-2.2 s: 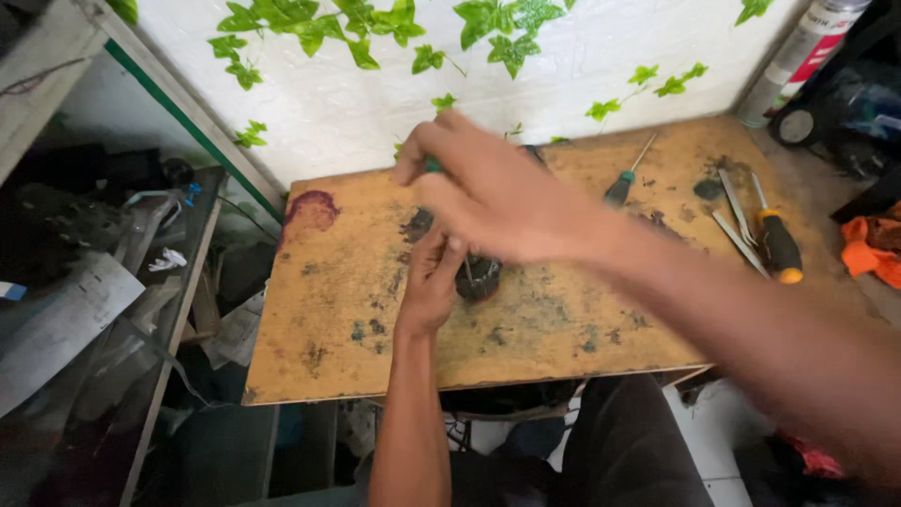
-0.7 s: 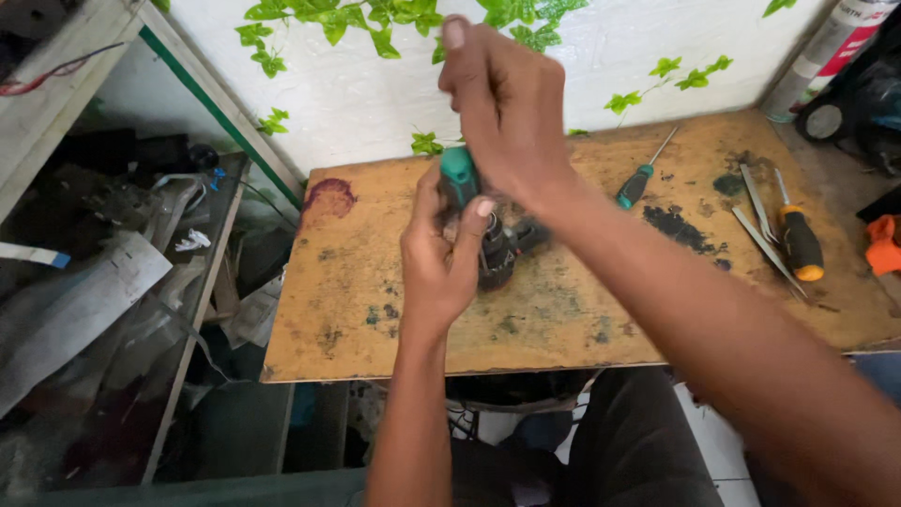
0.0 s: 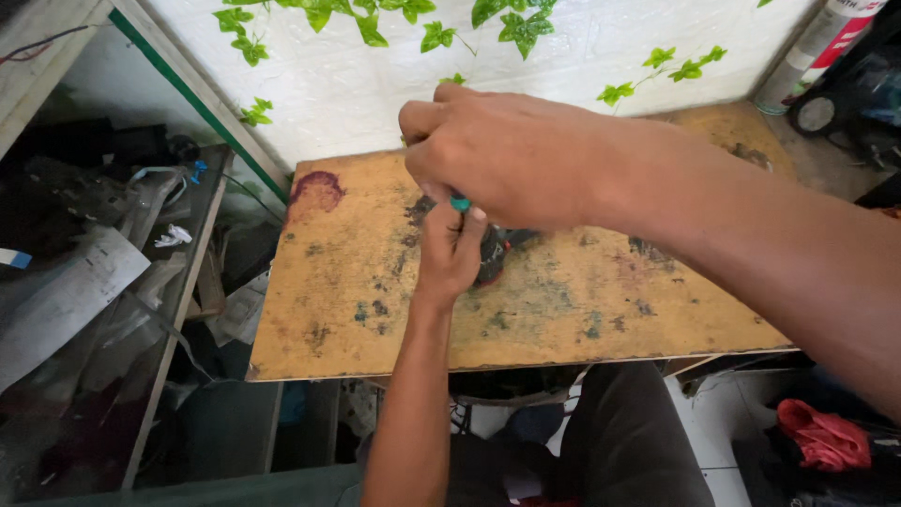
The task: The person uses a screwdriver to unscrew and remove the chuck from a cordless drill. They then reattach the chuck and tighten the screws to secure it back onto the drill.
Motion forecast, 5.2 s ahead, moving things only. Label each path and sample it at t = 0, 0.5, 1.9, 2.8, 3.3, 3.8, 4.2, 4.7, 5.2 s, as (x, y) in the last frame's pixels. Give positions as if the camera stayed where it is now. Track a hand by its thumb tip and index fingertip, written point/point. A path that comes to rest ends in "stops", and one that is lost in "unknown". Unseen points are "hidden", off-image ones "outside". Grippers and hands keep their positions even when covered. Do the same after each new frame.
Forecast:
large green and black screwdriver: (459, 203) (461, 192) (520, 144) (513, 152) (489, 137) (451, 153) (485, 152) (523, 146) (500, 180)
black cordless drill: (504, 244) (506, 234) (511, 233) (523, 232) (516, 238) (501, 245) (498, 244) (520, 226) (525, 228)
left hand: (478, 211)/(457, 244) (466, 207)/(481, 211) (474, 267)/(467, 272) (501, 212)/(500, 203) (495, 217)/(496, 218) (475, 216)/(486, 217) (495, 215)/(487, 201) (512, 224)/(499, 217) (506, 225)/(495, 212)
right hand: (481, 197)/(458, 204) (475, 177)/(457, 167) (505, 148)/(493, 113) (497, 138)/(487, 114) (449, 138)/(471, 114) (450, 85)/(424, 157) (507, 94)/(465, 117) (501, 68)/(500, 139) (449, 118)/(553, 127)

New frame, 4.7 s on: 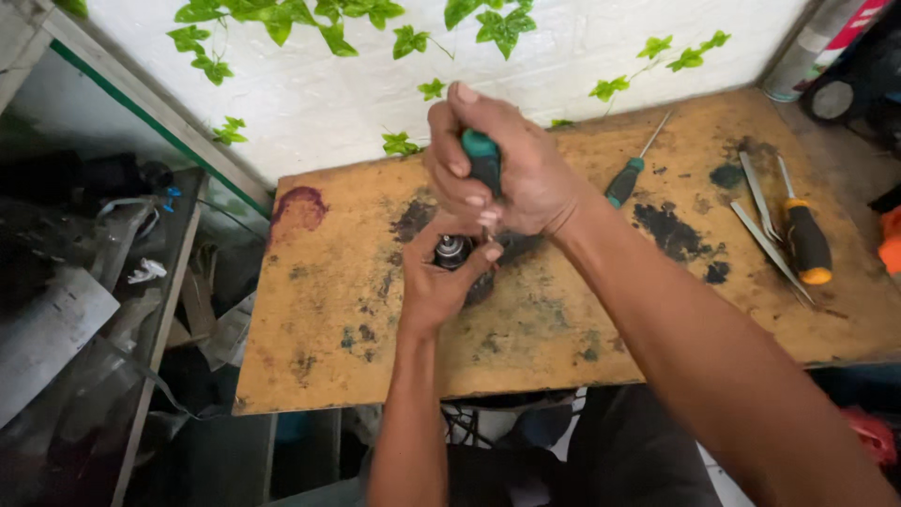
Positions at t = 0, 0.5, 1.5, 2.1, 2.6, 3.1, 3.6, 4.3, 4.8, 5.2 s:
large green and black screwdriver: (487, 180) (471, 210) (462, 216) (460, 217) (456, 218) (458, 216) (458, 218) (440, 191) (476, 208) (477, 184)
black cordless drill: (504, 248) (508, 251) (509, 248) (510, 247) (509, 246) (509, 247) (510, 249) (494, 265) (486, 270) (489, 262)
right hand: (454, 96)/(461, 173) (411, 144)/(525, 151) (465, 167)/(461, 195) (473, 179)/(439, 195) (451, 189)/(414, 182) (457, 181)/(425, 188) (474, 192)/(456, 226) (403, 211)/(392, 152) (489, 157)/(440, 143) (503, 120)/(456, 113)

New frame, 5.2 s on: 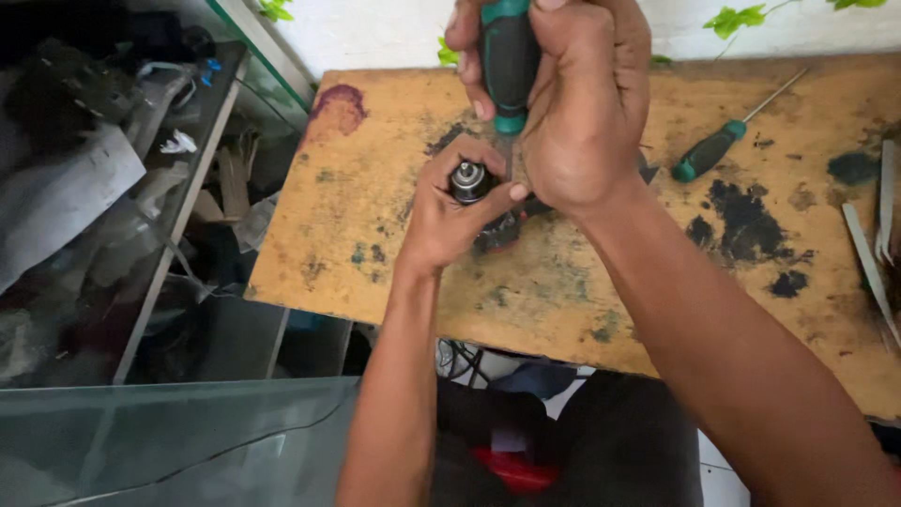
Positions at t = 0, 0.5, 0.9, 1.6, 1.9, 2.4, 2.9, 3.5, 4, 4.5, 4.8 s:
large green and black screwdriver: (510, 113) (516, 129) (503, 121) (460, 130) (459, 138) (455, 143) (471, 156) (477, 142) (484, 109) (484, 96) (503, 132)
left hand: (519, 186)/(496, 179) (523, 186)/(500, 179) (521, 183)/(504, 173) (518, 183)/(494, 185) (520, 187)/(499, 187) (518, 191)/(511, 162) (506, 184)/(525, 179) (521, 175)/(477, 187) (510, 172)/(494, 178) (511, 164)/(482, 180) (524, 170)/(509, 173)
right hand: (565, 25)/(500, 3) (537, 54)/(473, 42) (568, 37)/(509, 9) (454, 71)/(440, 14) (438, 82)/(437, 22) (455, 64)/(424, 3) (462, 67)/(440, 42) (440, 74)/(460, 3) (432, 85)/(421, 3) (460, 87)/(459, 3) (519, 78)/outside

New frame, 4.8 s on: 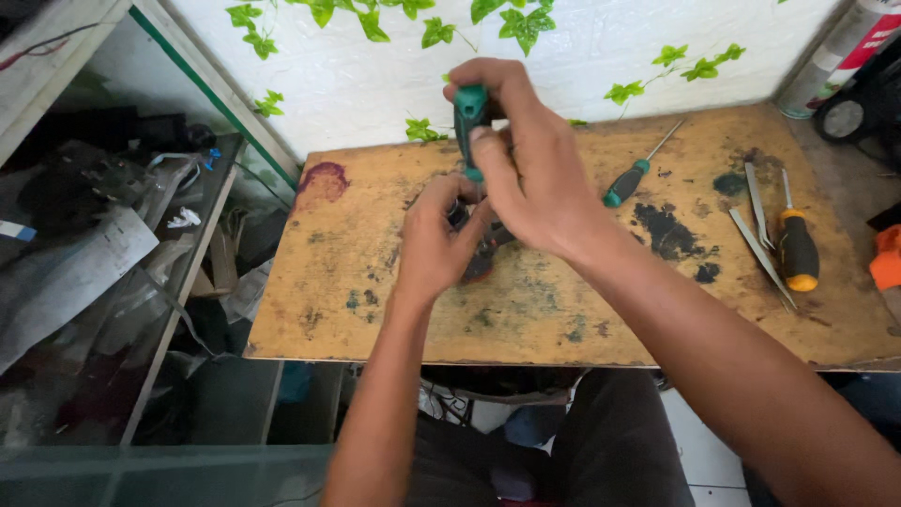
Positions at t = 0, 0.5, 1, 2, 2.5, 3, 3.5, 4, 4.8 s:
large green and black screwdriver: (473, 165) (477, 150) (491, 152) (469, 153) (473, 110) (442, 148) (446, 153) (445, 158) (440, 150)
black cordless drill: (496, 239) (489, 236) (496, 236) (480, 276) stops
left hand: (488, 201)/(478, 206) (434, 231)/(427, 193) (418, 217)/(441, 205) (423, 194)/(465, 220) (478, 204)/(464, 212) (476, 203)/(464, 209) (480, 205)/(463, 212) (481, 204)/(455, 219) (476, 203)/(455, 214)
right hand: (479, 130)/(458, 82) (442, 145)/(453, 93) (499, 117)/(479, 76) (477, 116)/(455, 82) (454, 86)/(453, 74) (421, 70)/(411, 82) (437, 99)/(420, 76) (443, 55)/(405, 85) (436, 84)/(437, 93)

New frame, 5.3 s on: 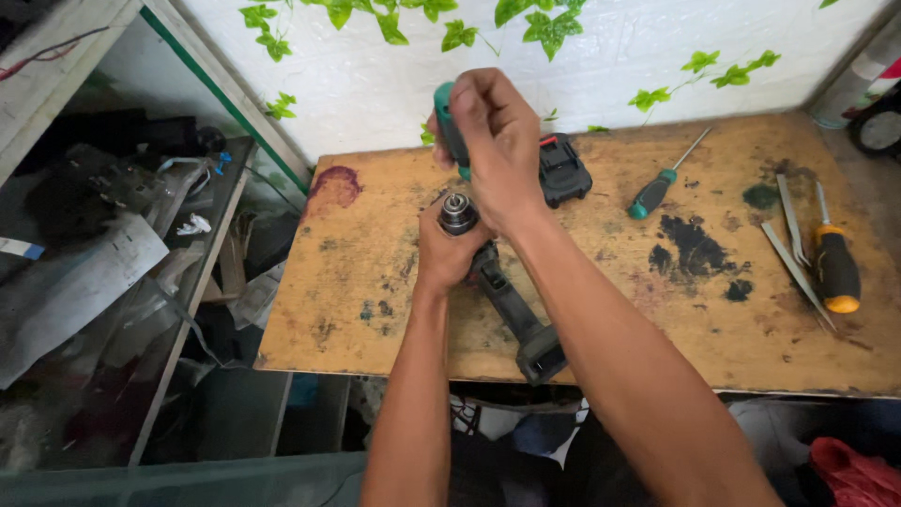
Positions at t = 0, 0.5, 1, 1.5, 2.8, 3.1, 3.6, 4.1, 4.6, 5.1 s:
large green and black screwdriver: (463, 165) (461, 161) (459, 163) (462, 148) (473, 158) (468, 160) (472, 160) (476, 157) (473, 156) (486, 153)
left hand: (497, 219)/(476, 223) (494, 218)/(471, 225) (495, 220)/(473, 222) (494, 219)/(477, 222) (497, 218)/(482, 220) (496, 215)/(478, 226) (496, 217)/(479, 225) (498, 216)/(481, 224) (496, 216)/(481, 220) (498, 219)/(485, 186)
right hand: (464, 106)/(449, 102) (471, 88)/(427, 119) (459, 108)/(453, 123) (456, 108)/(465, 109) (424, 78)/(455, 76) (458, 90)/(440, 79) (434, 104)/(450, 71) (465, 86)/(457, 45) (446, 102)/(450, 66) (490, 81)/(458, 62)

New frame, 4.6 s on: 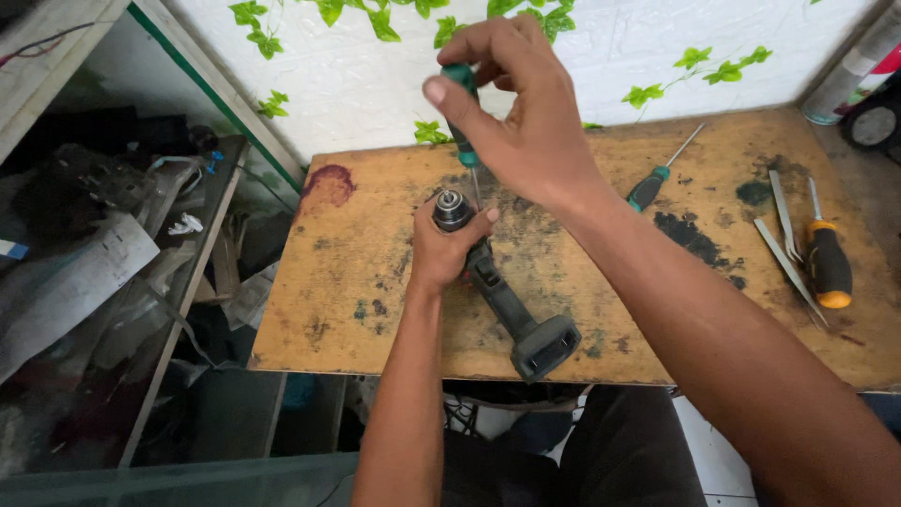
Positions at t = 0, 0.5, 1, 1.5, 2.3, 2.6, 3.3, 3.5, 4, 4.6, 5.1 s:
large green and black screwdriver: (467, 151) (480, 148) (469, 131) (449, 138) (374, 222) (409, 245) (433, 257) (433, 257) (433, 257) hidden hidden
left hand: (493, 213)/(478, 218) (494, 216)/(481, 182) (490, 176)/(458, 195) (470, 158)/(486, 164) (376, 246)/(388, 246) (400, 269)/(398, 264) (459, 270)/(456, 264) (453, 263)/(450, 263) (406, 242)/(407, 245) (435, 251)/(436, 236) (430, 238)/(430, 234)
right hand: (440, 96)/(444, 60) (484, 75)/(452, 56) (440, 134)/(445, 57) (491, 243)/(490, 229) (490, 245)/(496, 239) (492, 240)/(499, 240) (492, 244)/(497, 240) (496, 242)/(495, 237) (528, 210)/(514, 205) (474, 217)/(465, 217) (462, 219)/(461, 225)

